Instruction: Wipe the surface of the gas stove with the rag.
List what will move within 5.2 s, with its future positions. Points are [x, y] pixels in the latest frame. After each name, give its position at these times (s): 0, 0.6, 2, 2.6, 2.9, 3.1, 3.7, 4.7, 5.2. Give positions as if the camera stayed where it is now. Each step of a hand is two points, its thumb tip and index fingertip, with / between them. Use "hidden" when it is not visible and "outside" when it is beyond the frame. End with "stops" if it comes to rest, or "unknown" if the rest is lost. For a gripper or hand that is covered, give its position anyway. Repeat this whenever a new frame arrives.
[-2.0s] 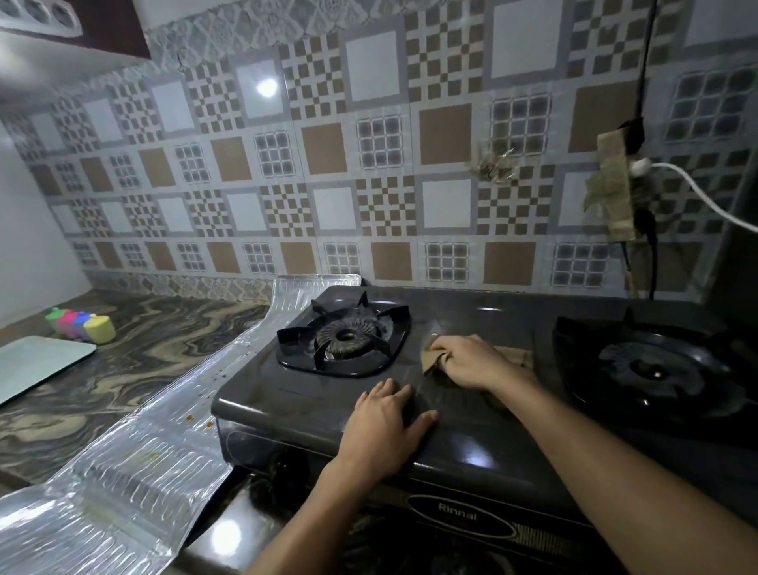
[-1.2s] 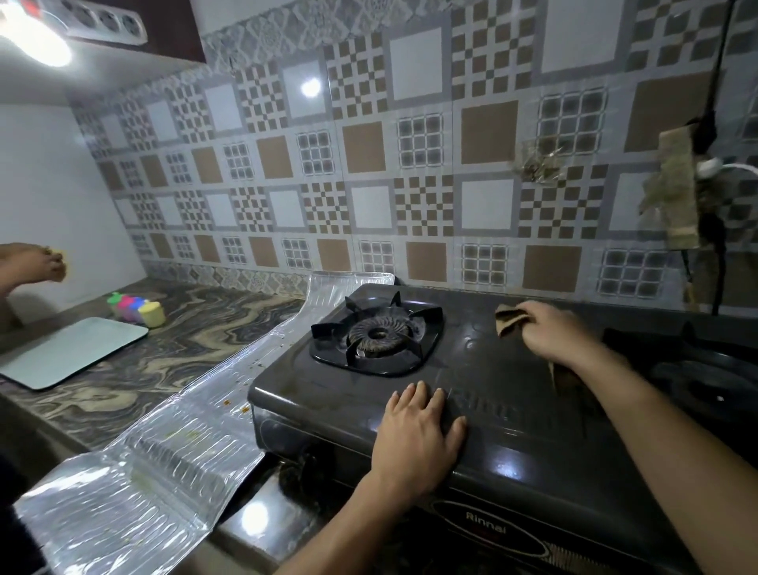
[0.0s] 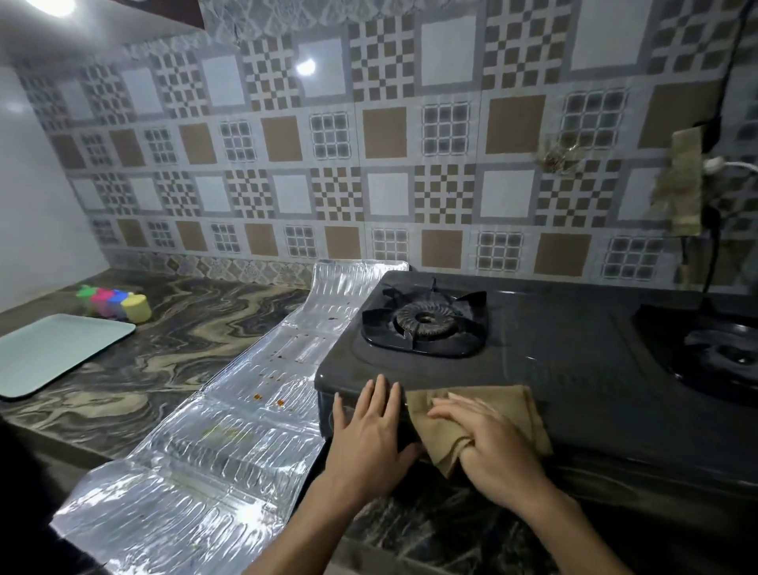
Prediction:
tan cleaning rag: [476, 421] [468, 408] [420, 410] [372, 393] [357, 349] [342, 361] [353, 331] [342, 340] [381, 373]
left hand: [420, 434]/[395, 372] [369, 439]/[351, 371] [358, 436]/[341, 368] [355, 441]/[341, 370] [356, 444]/[343, 370] [352, 438]/[344, 370] [336, 429]/[341, 369] [337, 408]/[331, 345] [339, 409]/[328, 351]
right hand: [462, 434]/[422, 402] [439, 419]/[426, 382] [429, 433]/[393, 388] [384, 389]/[366, 383] [355, 337]/[345, 320] [341, 358]/[324, 351] [354, 326]/[342, 312] [345, 334]/[334, 328] [387, 360]/[359, 352]

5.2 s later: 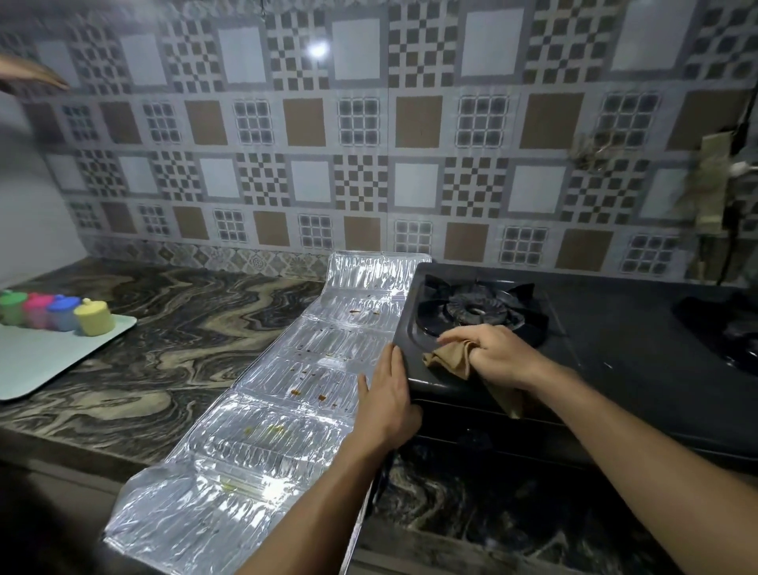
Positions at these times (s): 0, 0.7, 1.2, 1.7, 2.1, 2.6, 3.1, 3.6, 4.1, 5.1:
tan cleaning rag: [464, 365] [455, 372] [526, 351] [450, 344] [414, 340] [617, 359] [608, 324] [580, 367] [637, 285] [561, 293]
left hand: [411, 403]/[392, 343] [412, 403]/[391, 344] [410, 408]/[393, 346] [412, 406]/[394, 345] [409, 409]/[396, 344] [445, 368]/[410, 344] [509, 349]/[444, 326] [507, 353]/[443, 334] [528, 354]/[492, 354] [613, 356]/[575, 321]
right hand: [471, 351]/[435, 344] [459, 388]/[430, 355] [537, 337]/[530, 348] [461, 339]/[457, 335] [422, 338]/[403, 332] [602, 324]/[580, 323] [584, 319]/[566, 310] [592, 364]/[550, 363] [640, 260]/[627, 253] [575, 294]/[545, 288]

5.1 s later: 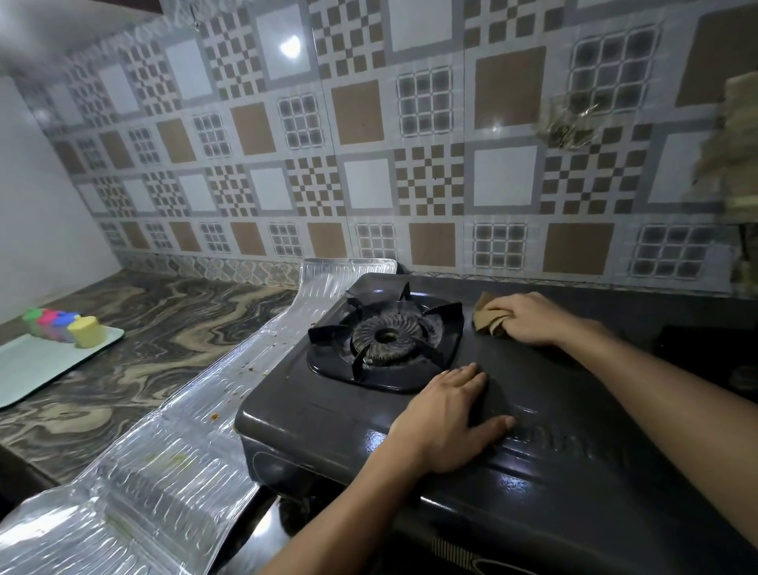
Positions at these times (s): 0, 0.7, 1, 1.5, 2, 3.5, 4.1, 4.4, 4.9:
tan cleaning rag: [495, 315] [588, 295] [485, 307] [557, 320] [553, 284] [526, 324] [515, 332] [510, 285] [431, 292]
left hand: [511, 416]/[484, 359] [513, 411]/[489, 355] [513, 411]/[490, 357] [514, 411]/[491, 356] [512, 411]/[487, 357] [363, 356]/[325, 341] [370, 373]/[331, 324] [366, 372]/[313, 315] [364, 373]/[315, 317]
right hand: [509, 318]/[479, 307] [552, 296]/[553, 293] [485, 303]/[476, 307] [529, 298]/[540, 300] [528, 263]/[529, 265] [492, 327]/[484, 321] [509, 317]/[485, 319] [490, 253]/[481, 259] [438, 290]/[433, 298]

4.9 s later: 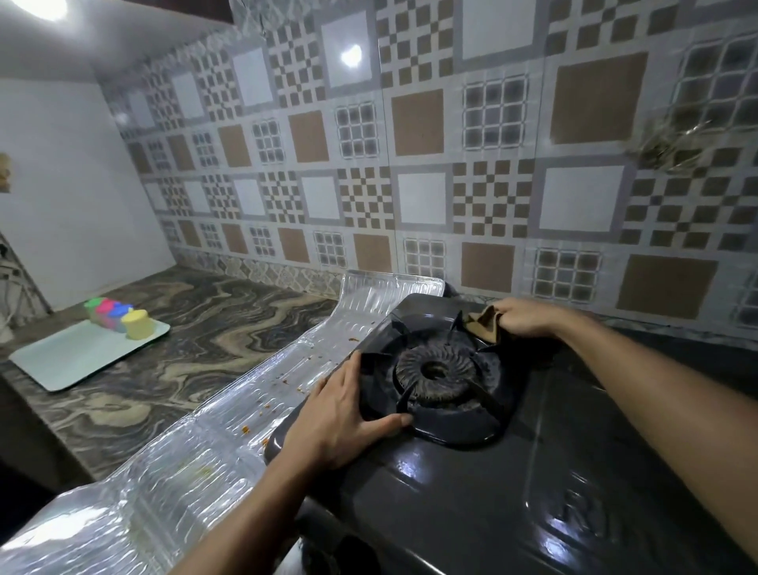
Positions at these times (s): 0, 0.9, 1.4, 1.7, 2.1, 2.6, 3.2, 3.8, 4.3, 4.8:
tan cleaning rag: [486, 324] [500, 292] [457, 308] [450, 287] [425, 306] [389, 310] [436, 310] [519, 329] [611, 410] [560, 356]
right hand: [495, 323]/[487, 331] [478, 275]/[483, 277] [445, 301]/[449, 307] [443, 267]/[436, 264] [415, 300]/[415, 304] [386, 305]/[381, 314] [426, 306]/[428, 311] [508, 321]/[497, 325] [571, 376]/[558, 382] [579, 363]/[570, 359]

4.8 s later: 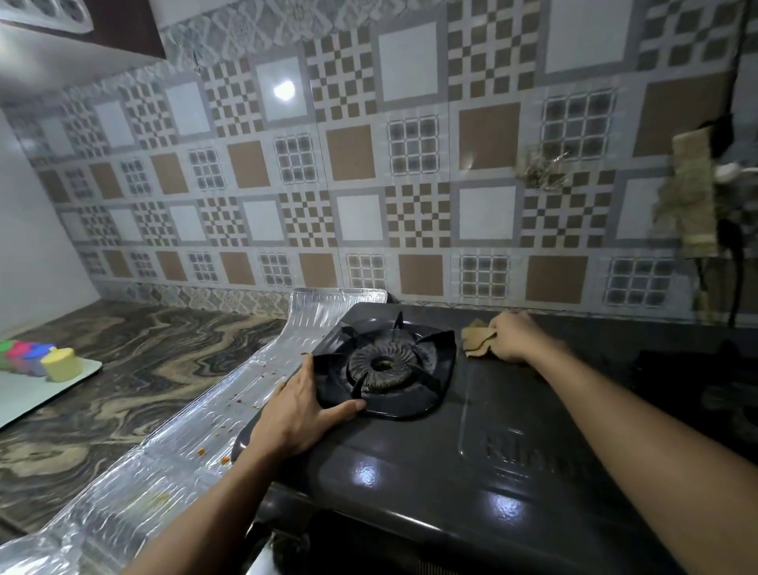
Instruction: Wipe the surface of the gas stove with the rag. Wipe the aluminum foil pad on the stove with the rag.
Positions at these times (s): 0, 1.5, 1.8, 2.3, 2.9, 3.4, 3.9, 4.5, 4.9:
tan cleaning rag: [482, 339] [444, 487] [727, 514] [381, 518] outside [407, 510] [279, 495] [160, 486] [207, 407]
left hand: [367, 399]/[319, 355] [365, 430]/[340, 365] [335, 481]/[330, 421] [335, 475]/[328, 441] [339, 478]/[333, 430] [325, 477]/[333, 419] [230, 457]/[264, 438] [133, 417]/[147, 441] [160, 413]/[160, 415]
right hand: [496, 342]/[490, 341] [488, 496]/[460, 481] [744, 529]/[731, 484] [393, 518]/[374, 469] outside [382, 536]/[394, 470] [304, 470]/[286, 450] [115, 471]/[152, 465] [184, 388]/[193, 393]

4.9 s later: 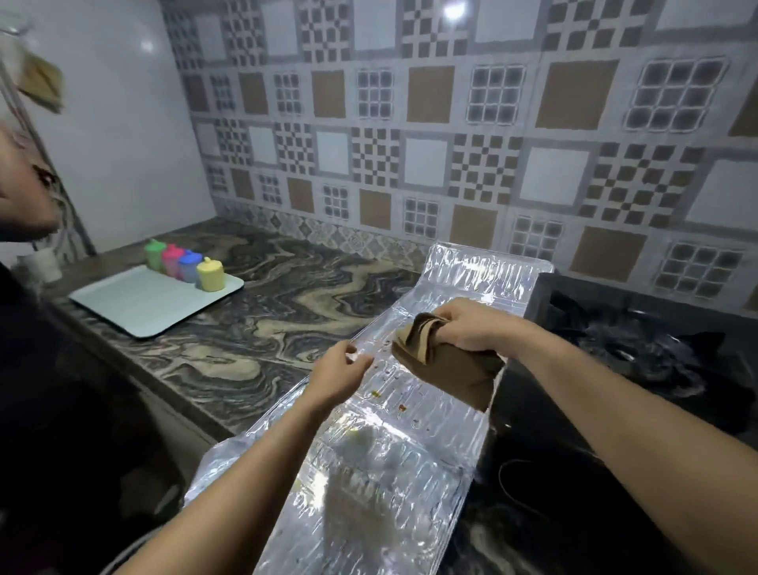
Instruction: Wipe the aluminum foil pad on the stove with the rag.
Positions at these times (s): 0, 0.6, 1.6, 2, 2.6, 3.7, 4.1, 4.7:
tan cleaning rag: [450, 362] [435, 344] [409, 420] [441, 399] [431, 279] [449, 317] [472, 330] [475, 336]
ribbed aluminum foil pad: [388, 409] [391, 410] [331, 468] [336, 463] [376, 459] [367, 443] stops
left hand: [371, 352]/[361, 353] [320, 381]/[302, 382] [245, 436]/[233, 419] [277, 416]/[256, 389] [341, 389]/[314, 371] [355, 386]/[315, 370] stops
right hand: [427, 336]/[430, 342] [426, 327]/[424, 333] [393, 394]/[403, 400] [423, 391]/[433, 390] [435, 271]/[435, 277] [448, 306]/[446, 311] [471, 320]/[479, 327] [470, 318]/[477, 316]

